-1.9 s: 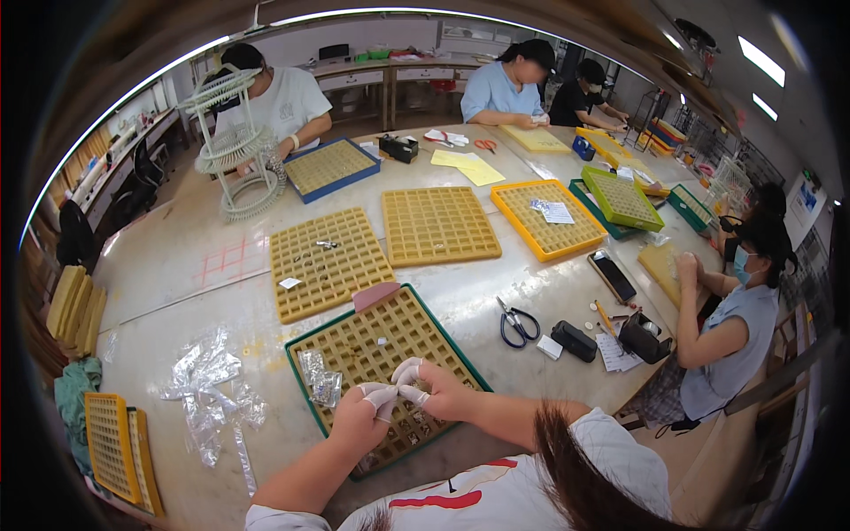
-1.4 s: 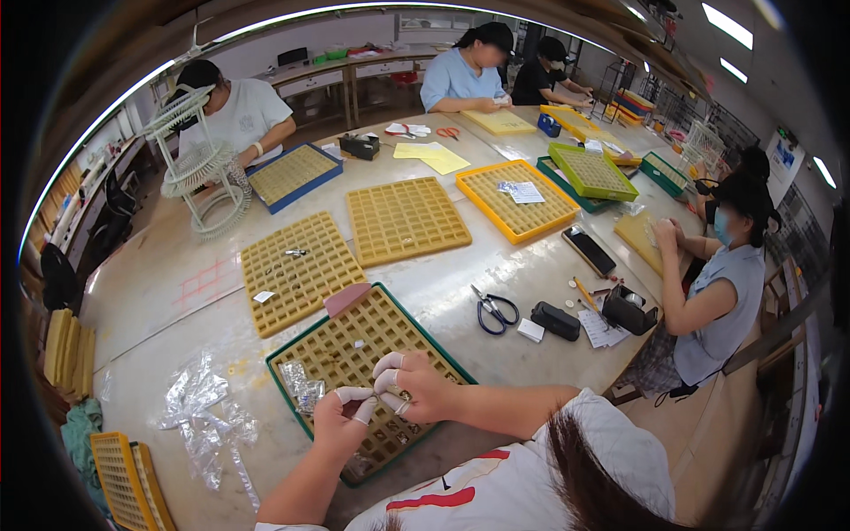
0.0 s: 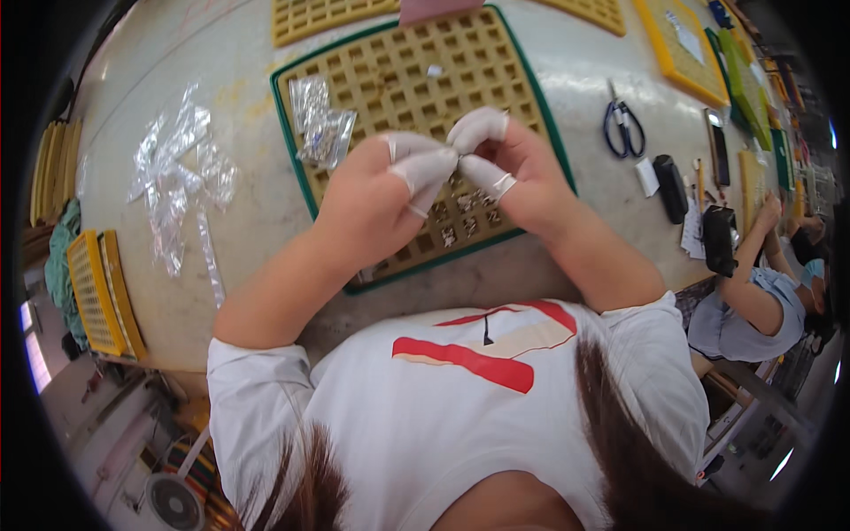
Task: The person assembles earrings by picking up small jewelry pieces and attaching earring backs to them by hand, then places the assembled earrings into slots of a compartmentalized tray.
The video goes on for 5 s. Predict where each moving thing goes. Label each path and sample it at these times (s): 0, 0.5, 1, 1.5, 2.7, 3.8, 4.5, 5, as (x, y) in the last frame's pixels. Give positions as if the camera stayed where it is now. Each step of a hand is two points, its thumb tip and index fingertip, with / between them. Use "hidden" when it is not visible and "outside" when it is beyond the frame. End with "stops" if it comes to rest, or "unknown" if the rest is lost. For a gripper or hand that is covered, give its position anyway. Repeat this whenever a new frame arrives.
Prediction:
small silver stud earring: (456, 150) (453, 153) (453, 162) (452, 156) (436, 166) (417, 168) (422, 164) (424, 161)
left hand: (431, 178)/(451, 161) (423, 178)/(448, 167) (417, 180)/(426, 152) (408, 172)/(415, 145) (416, 184)/(417, 165) (398, 184)/(393, 165) (409, 180)/(410, 162) (406, 174)/(399, 158)
right hand: (452, 169)/(452, 148) (452, 172)/(451, 155) (461, 169)/(458, 155) (464, 166)/(461, 148) (444, 176)/(445, 155) (428, 179)/(433, 161) (432, 175)/(433, 148) (426, 176)/(426, 147)

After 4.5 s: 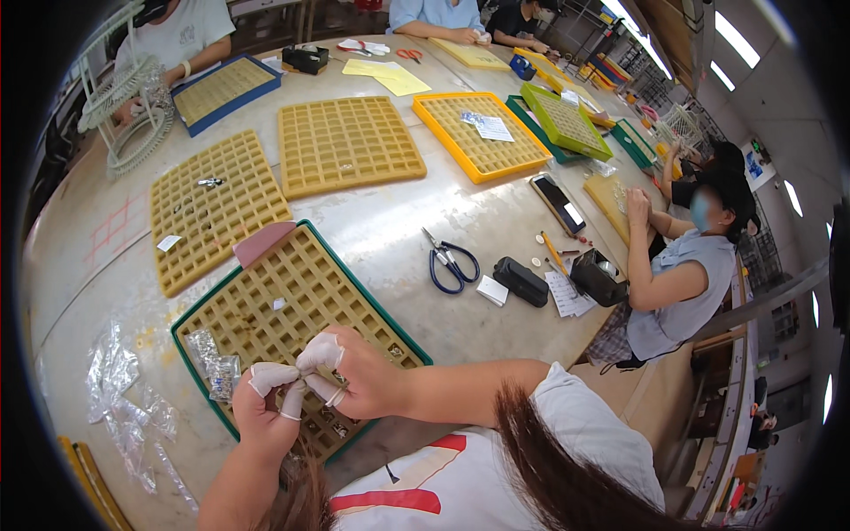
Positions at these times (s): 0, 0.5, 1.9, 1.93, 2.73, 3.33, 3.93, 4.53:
left hand: (301, 387)/(293, 375) (296, 383)/(285, 374) (274, 412)/(282, 397) (273, 411)/(282, 397) (249, 406)/(250, 393) (281, 404)/(281, 391) (282, 382)/(285, 369) (288, 369)/(282, 348)
right hand: (312, 381)/(300, 363) (310, 381)/(299, 360) (322, 421)/(315, 424) (323, 421)/(315, 424) (315, 392)/(306, 386) (322, 358)/(311, 348) (323, 351)/(311, 343) (344, 352)/(335, 348)

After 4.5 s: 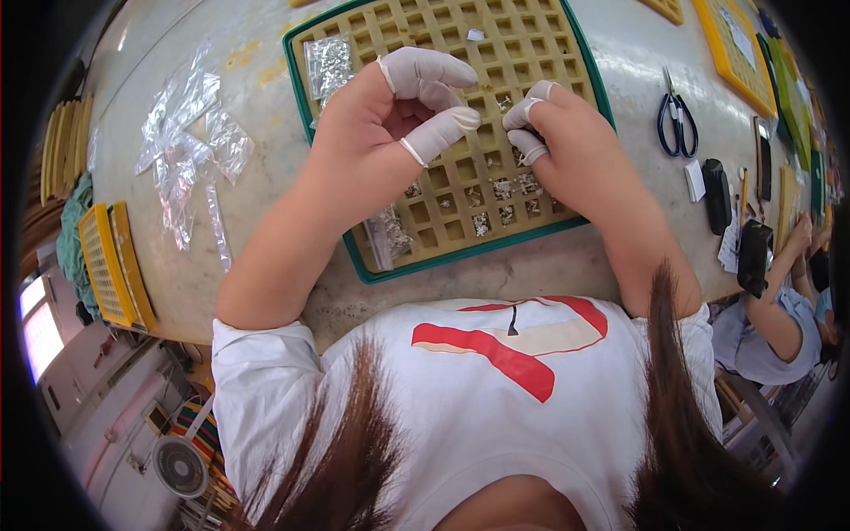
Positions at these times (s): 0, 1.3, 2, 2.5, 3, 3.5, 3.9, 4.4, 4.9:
left hand: (460, 118)/(466, 87) (472, 166)/(483, 143) (478, 168)/(492, 142) (477, 167)/(490, 141) (475, 163)/(489, 137) (477, 163)/(491, 137) (472, 162)/(487, 139) (477, 168)/(494, 145) (481, 168)/(492, 139)
right hand: (522, 134)/(513, 124) (524, 153)/(505, 130) (522, 155)/(506, 134) (522, 160)/(512, 139) (519, 158)/(508, 130) (523, 152)/(506, 134) (520, 162)/(511, 134) (523, 165)/(513, 139) (529, 148)/(512, 132)

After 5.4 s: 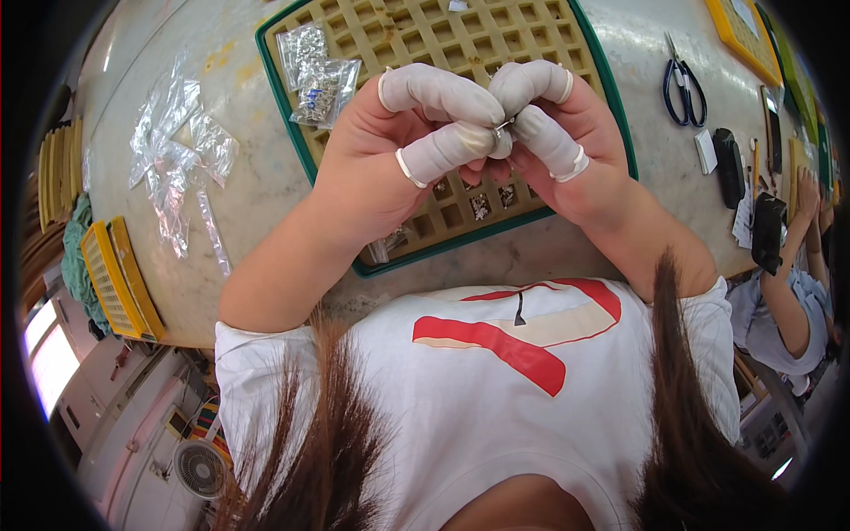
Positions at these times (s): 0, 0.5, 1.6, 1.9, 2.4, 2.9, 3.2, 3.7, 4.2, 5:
small silver stud earring: (506, 123) (502, 134) (441, 107) (443, 105) (442, 116) (473, 105) (480, 105) (479, 101) (478, 107) (487, 104)
left hand: (470, 138)/(480, 111) (469, 153)/(474, 134) (421, 122)/(423, 110) (421, 123)/(428, 109) (427, 125)/(435, 115) (454, 124)/(465, 109) (458, 123)/(468, 110) (463, 126)/(474, 112) (461, 126)/(472, 113) (466, 129)/(479, 114)
right hand: (521, 120)/(495, 102) (514, 141)/(490, 121) (446, 114)/(445, 102) (445, 112)/(443, 102) (443, 114)/(440, 110) (470, 113)/(464, 103) (473, 112)/(476, 92) (470, 110)/(467, 98) (471, 113)/(467, 105) (482, 115)/(477, 103)

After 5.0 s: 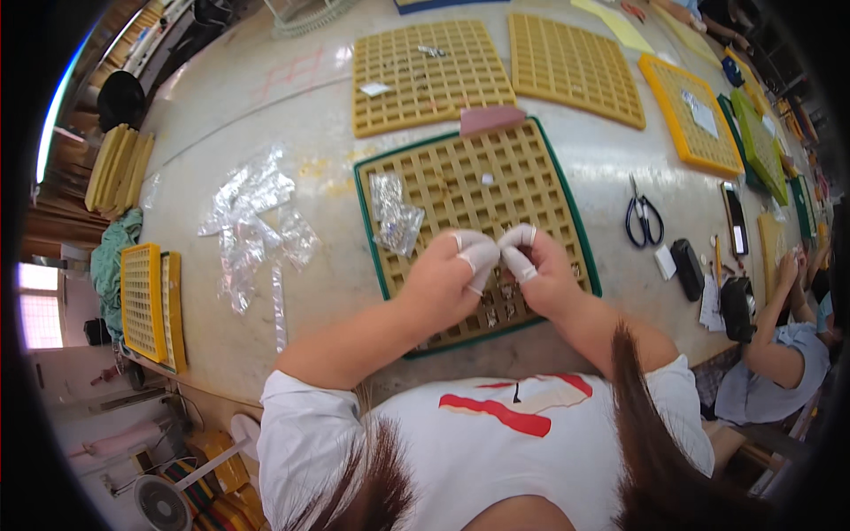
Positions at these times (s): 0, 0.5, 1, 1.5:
small clear plastic bag of silver jewelry parts: (401, 228) (401, 226) (390, 195) (387, 204)
left hand: (486, 264)/(495, 254) (398, 197)/(393, 145) (384, 204)/(383, 167) (477, 264)/(478, 233)
right hand: (497, 254)/(494, 246) (499, 236)/(497, 236) (493, 234)/(489, 233) (491, 238)/(488, 237)

